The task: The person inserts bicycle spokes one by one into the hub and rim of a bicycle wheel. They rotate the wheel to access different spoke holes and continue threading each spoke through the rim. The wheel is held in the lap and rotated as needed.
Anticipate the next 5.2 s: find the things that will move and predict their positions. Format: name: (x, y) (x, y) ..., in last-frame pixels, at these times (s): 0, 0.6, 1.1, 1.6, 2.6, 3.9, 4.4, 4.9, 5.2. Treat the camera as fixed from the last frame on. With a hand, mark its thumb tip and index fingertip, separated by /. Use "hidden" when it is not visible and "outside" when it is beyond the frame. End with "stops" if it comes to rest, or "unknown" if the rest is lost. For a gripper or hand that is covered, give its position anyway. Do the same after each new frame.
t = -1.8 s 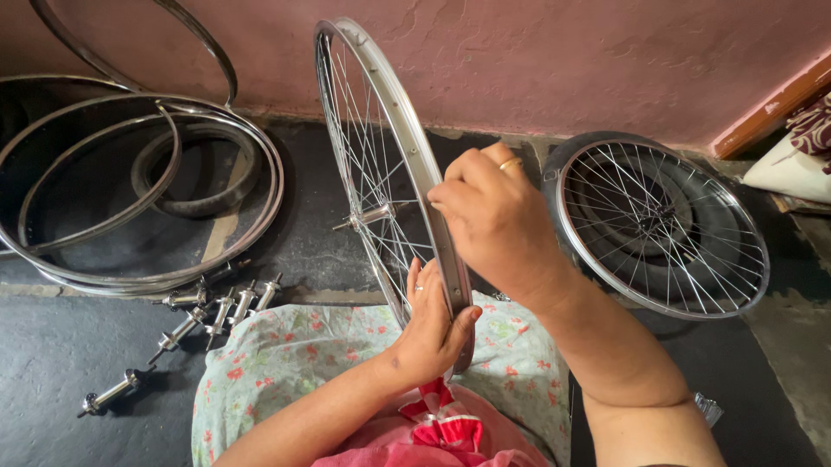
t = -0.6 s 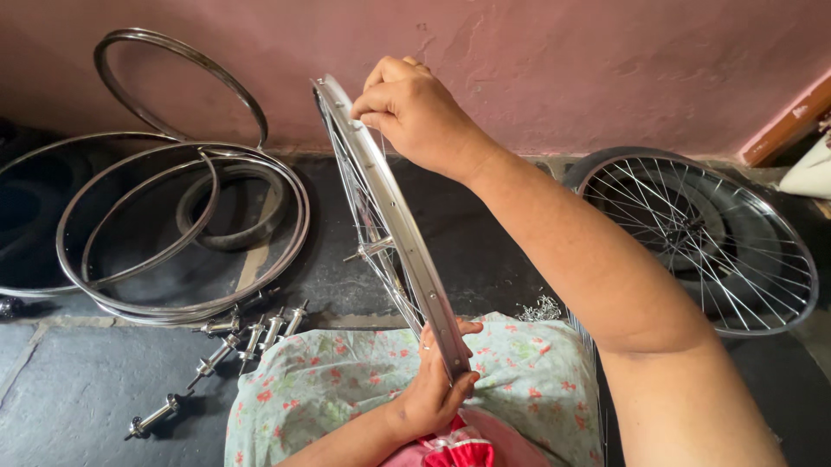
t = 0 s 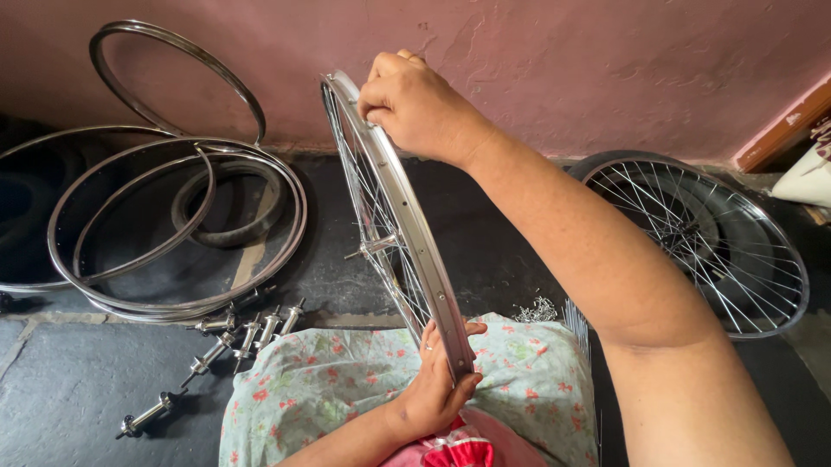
partly laced silver bicycle wheel: (390, 233) (387, 232) (375, 215) (332, 205) (368, 210) (363, 203) (370, 206) stops
thin steel spoke: hidden hidden hidden hidden (448, 147) (335, 208) (348, 221) (344, 237) (358, 201)
left hand: (477, 376)/(474, 342) (466, 371)/(470, 333) (403, 319)/(386, 278) (272, 305)/(255, 258) (298, 319)/(292, 273) (316, 299)/(307, 259) (322, 311)/(316, 273) (314, 328)/(305, 291) (345, 345)/(323, 306)
right hand: (372, 113)/(367, 115) (443, 167)/(424, 139) (549, 322)/(548, 302) (546, 333)/(542, 326) (407, 192)/(414, 197) (362, 241)/(340, 221) (373, 216)/(389, 217) (360, 225)/(349, 214) (360, 222)/(358, 214)

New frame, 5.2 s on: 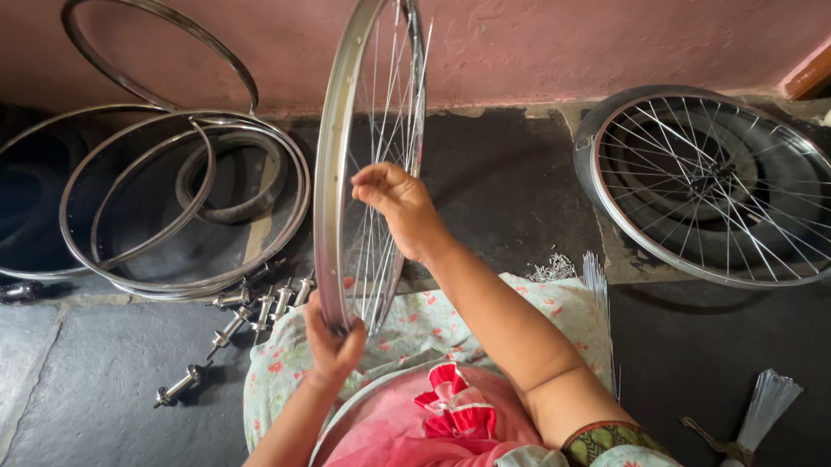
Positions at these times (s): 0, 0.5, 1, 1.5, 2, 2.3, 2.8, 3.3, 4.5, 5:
partly laced silver bicycle wheel: (371, 175) (378, 182) (361, 184) (334, 176) (348, 179) (362, 185) (372, 186) (384, 181) (401, 199) (402, 198)
thin steel spoke: (356, 169) (376, 213) hidden hidden hidden hidden hidden hidden hidden hidden
left hand: (356, 315)/(331, 278) (364, 261)/(366, 218) (329, 277)/(331, 236) (272, 265)/(271, 230) (302, 273)/(299, 233) (326, 277)/(327, 235) (337, 280)/(340, 239) (399, 233)/(392, 202) (454, 276)/(461, 274) (447, 256)/(456, 257)
right hand: (360, 191)/(358, 182) (371, 225)/(370, 211) (558, 269)/(561, 257) (564, 275)/(561, 266) (564, 268)/(567, 264) (556, 271)/(563, 262) (555, 264)/(559, 257) (513, 253)/(511, 249) (460, 382)/(458, 377) (451, 374)/(450, 363)

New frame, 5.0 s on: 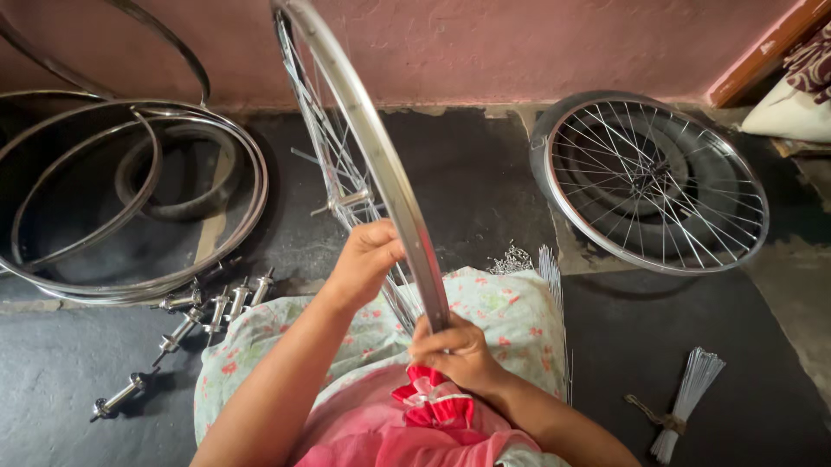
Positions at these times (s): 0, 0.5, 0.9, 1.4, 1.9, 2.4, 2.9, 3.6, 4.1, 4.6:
small silver spoke nipple: hidden (466, 254) (430, 232) hidden hidden hidden hidden hidden hidden hidden
left hand: (410, 250)/(419, 251) (414, 246)/(419, 243) (411, 244)/(418, 238) (416, 243)/(422, 234) (416, 238)/(422, 231) (411, 241)/(421, 231) (411, 240)/(422, 242) (405, 243)/(419, 246) (394, 257)/(407, 258) (391, 260)/(396, 264)
right hand: (415, 367)/(414, 356) (472, 259)/(472, 248) (434, 246)/(429, 233) (429, 244)/(423, 227) (427, 241)/(425, 231) (423, 261)/(418, 248) (432, 273)/(418, 249) (434, 280)/(416, 255) (416, 306)/(414, 279) (396, 329)/(421, 289)

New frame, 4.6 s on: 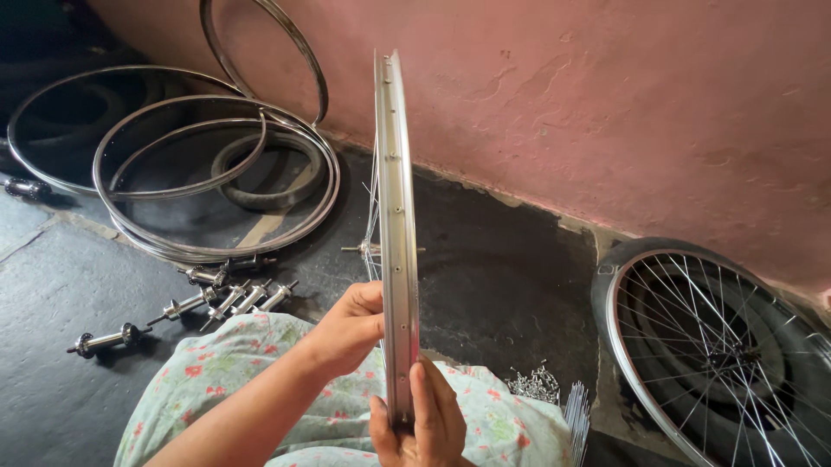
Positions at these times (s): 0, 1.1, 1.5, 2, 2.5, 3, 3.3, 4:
partly laced silver bicycle wheel: (393, 246) (388, 244) (393, 244) (332, 222) (341, 207) (362, 211) (380, 219) (367, 220)
thin steel spoke: hidden hidden hidden hidden hidden hidden (386, 285) (339, 195)
left hand: (402, 320)/(406, 327) (400, 314)/(426, 308) (400, 316)/(420, 314) (239, 325)/(246, 269) (202, 244)/(217, 198) (232, 248)/(245, 206) (261, 259)/(279, 216) (276, 303)/(282, 269)
right hand: (377, 399)/(420, 365) (373, 396)/(416, 366) (372, 404)/(424, 372) (352, 347)/(347, 334) (377, 331)/(365, 300) (380, 324)/(377, 285) (382, 323)/(371, 294) (370, 245)/(352, 204)

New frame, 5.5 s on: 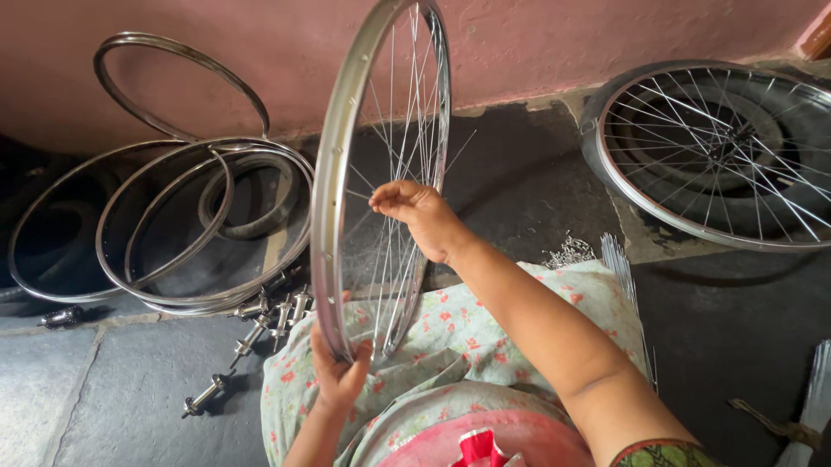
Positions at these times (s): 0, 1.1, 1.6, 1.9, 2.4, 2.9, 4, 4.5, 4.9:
partly laced silver bicycle wheel: (384, 185) (353, 196) (347, 183) (349, 180) (386, 185) (401, 188) (422, 181) stops
left hand: (369, 337)/(335, 300) (318, 350)/(310, 326) (304, 342)/(293, 288) (310, 321)/(302, 268) (412, 278)/(408, 241) (436, 253)/(454, 243) (469, 243)/(474, 247) (463, 238)/(469, 235) (466, 238)/(471, 229)
right hand: (382, 208)/(377, 202) (562, 237)/(554, 233) (548, 274)/(545, 266) (546, 253)/(542, 251) (458, 336)/(448, 332) (464, 358)/(463, 348) (498, 336)/(499, 331) (503, 243)/(499, 230) (478, 245)/(473, 230)

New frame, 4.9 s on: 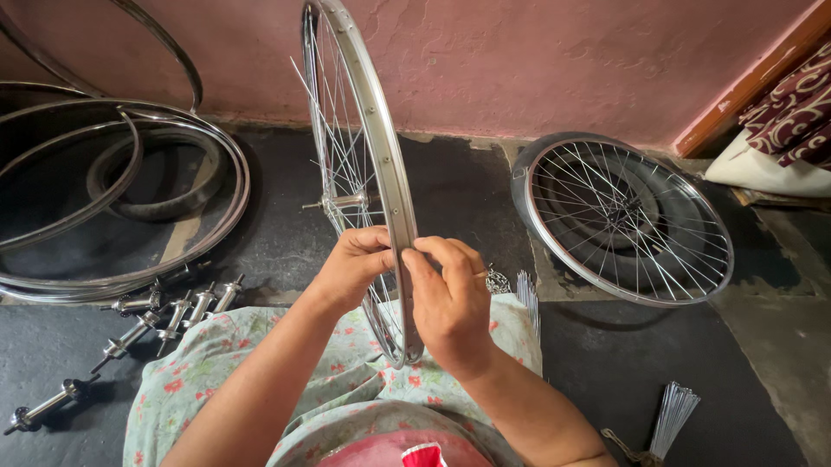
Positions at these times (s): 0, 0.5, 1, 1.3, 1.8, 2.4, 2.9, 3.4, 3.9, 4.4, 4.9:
partly laced silver bicycle wheel: (362, 195) (360, 193) (362, 195) (361, 194) (361, 195) (360, 194) (356, 193) (284, 187) (293, 188) (307, 186) (315, 191)
thin steel spoke: hidden hidden hidden hidden hidden hidden hidden (382, 151) (407, 155) (281, 189) (266, 200)
left hand: (399, 256)/(405, 248) (395, 258)/(399, 251) (395, 270)/(399, 263) (399, 263)/(410, 268) (398, 267)/(411, 269) (395, 270)/(405, 274) (389, 269)/(403, 261) (205, 309)/(195, 268) (180, 314)/(181, 272) (210, 309)/(212, 267) (225, 307)/(224, 270)
right hand: (412, 265)/(409, 249) (410, 265)/(406, 251) (409, 289)/(406, 275) (421, 288)/(413, 269) (420, 298)/(427, 274) (409, 341)/(422, 306) (397, 334)/(410, 295) (379, 245)/(375, 230) (363, 179)/(381, 168) (326, 207)/(325, 188) (312, 222)/(290, 197)

